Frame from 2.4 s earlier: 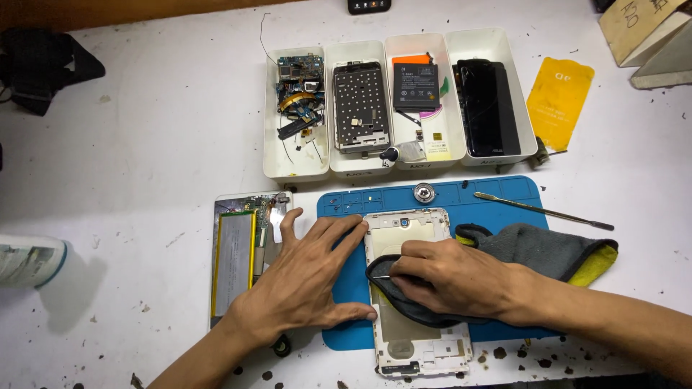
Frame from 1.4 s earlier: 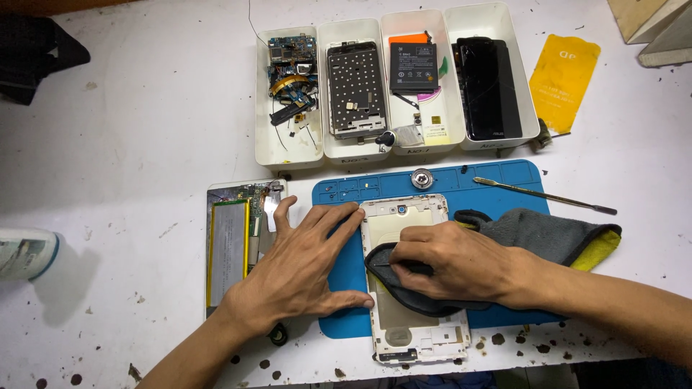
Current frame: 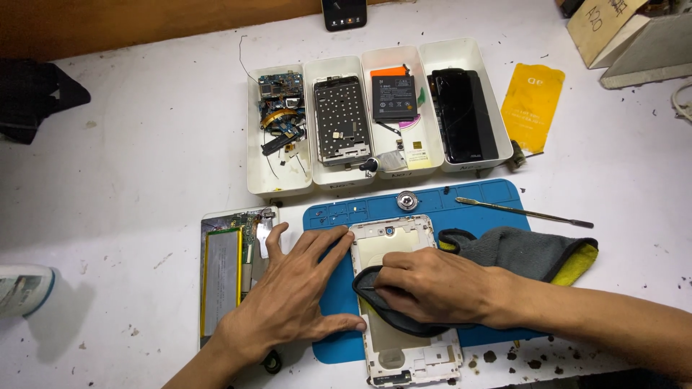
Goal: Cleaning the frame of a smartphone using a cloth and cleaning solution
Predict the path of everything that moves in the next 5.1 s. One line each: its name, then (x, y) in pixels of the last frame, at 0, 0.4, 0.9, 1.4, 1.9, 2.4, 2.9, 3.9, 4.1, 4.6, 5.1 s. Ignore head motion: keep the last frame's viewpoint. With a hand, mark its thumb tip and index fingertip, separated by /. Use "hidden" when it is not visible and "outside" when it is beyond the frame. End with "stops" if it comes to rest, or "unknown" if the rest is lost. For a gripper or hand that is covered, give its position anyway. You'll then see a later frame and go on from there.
thin metal tweezers: (375, 289) (374, 291) (377, 284) (376, 283) (370, 284) (370, 284) (373, 292) (373, 298) (378, 302) (376, 304) (373, 297)
right hand: (378, 292)/(381, 289) (381, 296)/(382, 290) (383, 287)/(381, 284) (384, 287)/(385, 285) (377, 291)/(375, 283) (377, 292)/(378, 285) (380, 297)/(378, 290) (384, 302)/(382, 297) (385, 307)/(383, 302) (386, 308)/(386, 304) (383, 304)/(377, 295)

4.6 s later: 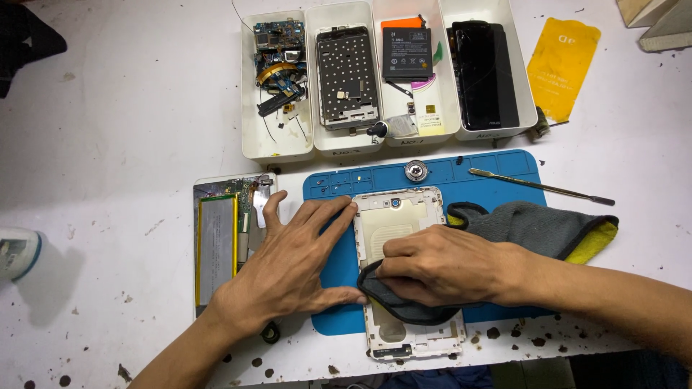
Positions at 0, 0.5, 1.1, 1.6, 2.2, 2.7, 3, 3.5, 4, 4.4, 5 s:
thin metal tweezers: (379, 278) (376, 271) (375, 263) (375, 263) (376, 268) (378, 266) (378, 263) (384, 267) (371, 262) (376, 274) (371, 262)
right hand: (390, 282)/(389, 279) (386, 278)/(381, 269) (383, 270)/(385, 265) (383, 268)/(380, 263) (382, 275)/(373, 264) (391, 273)/(377, 266) (387, 270)/(380, 261) (396, 269)/(388, 267) (382, 264)/(385, 260) (386, 273)/(385, 268) (382, 264)/(383, 259)

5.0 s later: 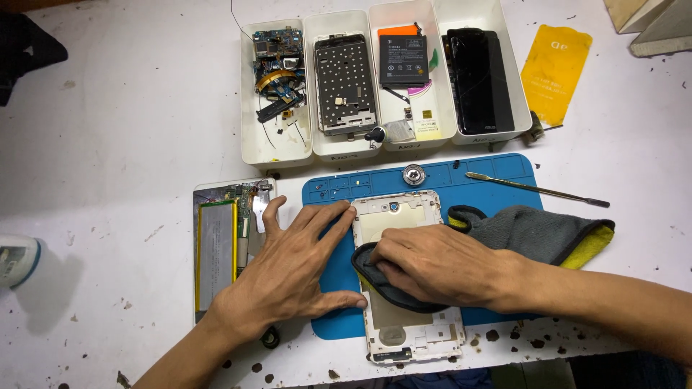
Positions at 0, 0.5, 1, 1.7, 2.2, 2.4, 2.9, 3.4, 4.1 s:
thin metal tweezers: (370, 265) (373, 268) (374, 271) (385, 265) (389, 223) (379, 260) hidden hidden hidden
left hand: (366, 308)/(353, 211) (367, 308)/(354, 211) (367, 309)/(354, 211) (357, 270)/(360, 256) (343, 262)/(357, 272) (331, 271)/(353, 278) (364, 285)/(364, 252) (363, 303)/(360, 219) (360, 304)/(359, 224)
right hand: (380, 267)/(382, 261) (381, 272)/(378, 265) (383, 273)/(386, 269) (394, 263)/(392, 263) (396, 226)/(392, 220) (386, 262)/(382, 258) (381, 263)/(384, 260) (386, 283)/(394, 276) (383, 286)/(395, 281)

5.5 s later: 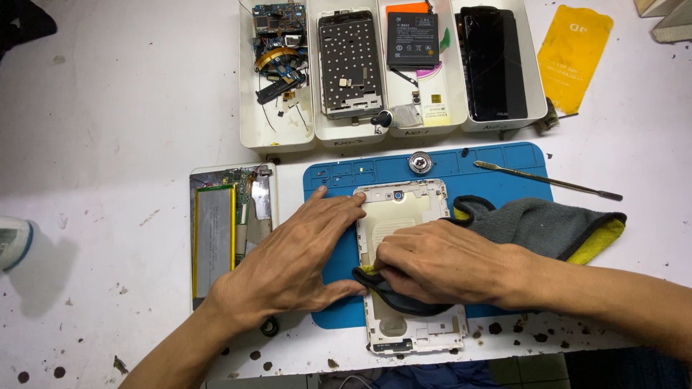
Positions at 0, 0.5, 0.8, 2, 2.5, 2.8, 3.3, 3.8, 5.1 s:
right hand: (384, 270)/(399, 267) (385, 278)/(396, 272) (383, 258)/(385, 253) (382, 266)/(398, 264) (384, 269)/(397, 265) (381, 259)/(389, 256) (381, 258)/(393, 258) (382, 259)/(390, 256) (385, 274)/(396, 271)

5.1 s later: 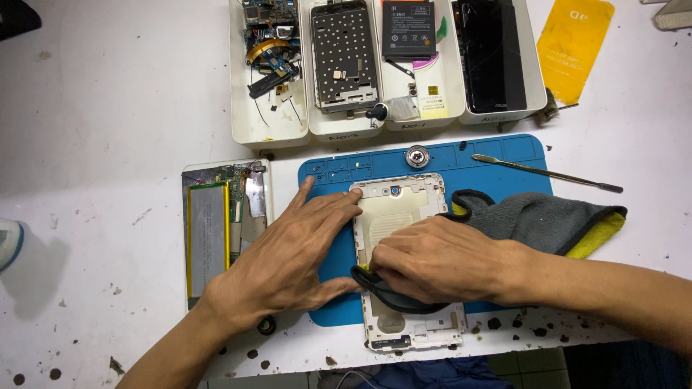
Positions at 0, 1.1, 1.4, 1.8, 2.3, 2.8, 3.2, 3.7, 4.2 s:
gray and yellow microfiber cloth: (505, 231) (504, 230) (504, 230) (506, 230) (504, 231) (504, 231) (504, 231) (508, 231) (533, 265)
left hand: (362, 289)/(359, 213) (363, 290)/(361, 211) (363, 291)/(360, 212) (356, 288)/(360, 212) (362, 291)/(360, 212) (365, 290)/(361, 211) (363, 290)/(361, 211) (359, 289)/(360, 210) (343, 262)/(367, 258)
right hand: (383, 270)/(393, 267) (380, 255)/(392, 253) (380, 256)/(390, 253) (384, 271)/(389, 268) (379, 256)/(389, 251) (379, 254)/(390, 251) (379, 256)/(389, 251) (390, 278)/(396, 273) (453, 283)/(460, 282)

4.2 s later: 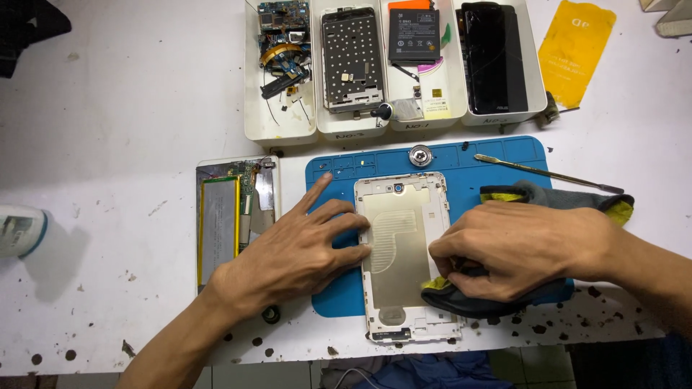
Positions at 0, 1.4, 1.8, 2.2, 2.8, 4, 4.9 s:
gray and yellow microfiber cloth: (530, 259) (550, 278) (548, 280) (550, 279) (545, 276) (530, 270) (504, 246)
thin metal tweezers: (443, 264) (504, 244) (503, 247) (501, 241) (478, 224) (504, 263) (380, 217)
left hand: (346, 254)/(369, 251) (387, 265)/(390, 197) (426, 386)/(436, 299) (289, 336)/(292, 352) (296, 199)/(293, 182) (326, 216)/(330, 198) (361, 235)/(361, 218)
right hand: (452, 277)/(459, 276) (501, 262)/(509, 269) (499, 262)/(510, 267) (492, 258)/(510, 262) (465, 242)/(513, 239) (496, 281)/(481, 285) (381, 227)/(377, 218)

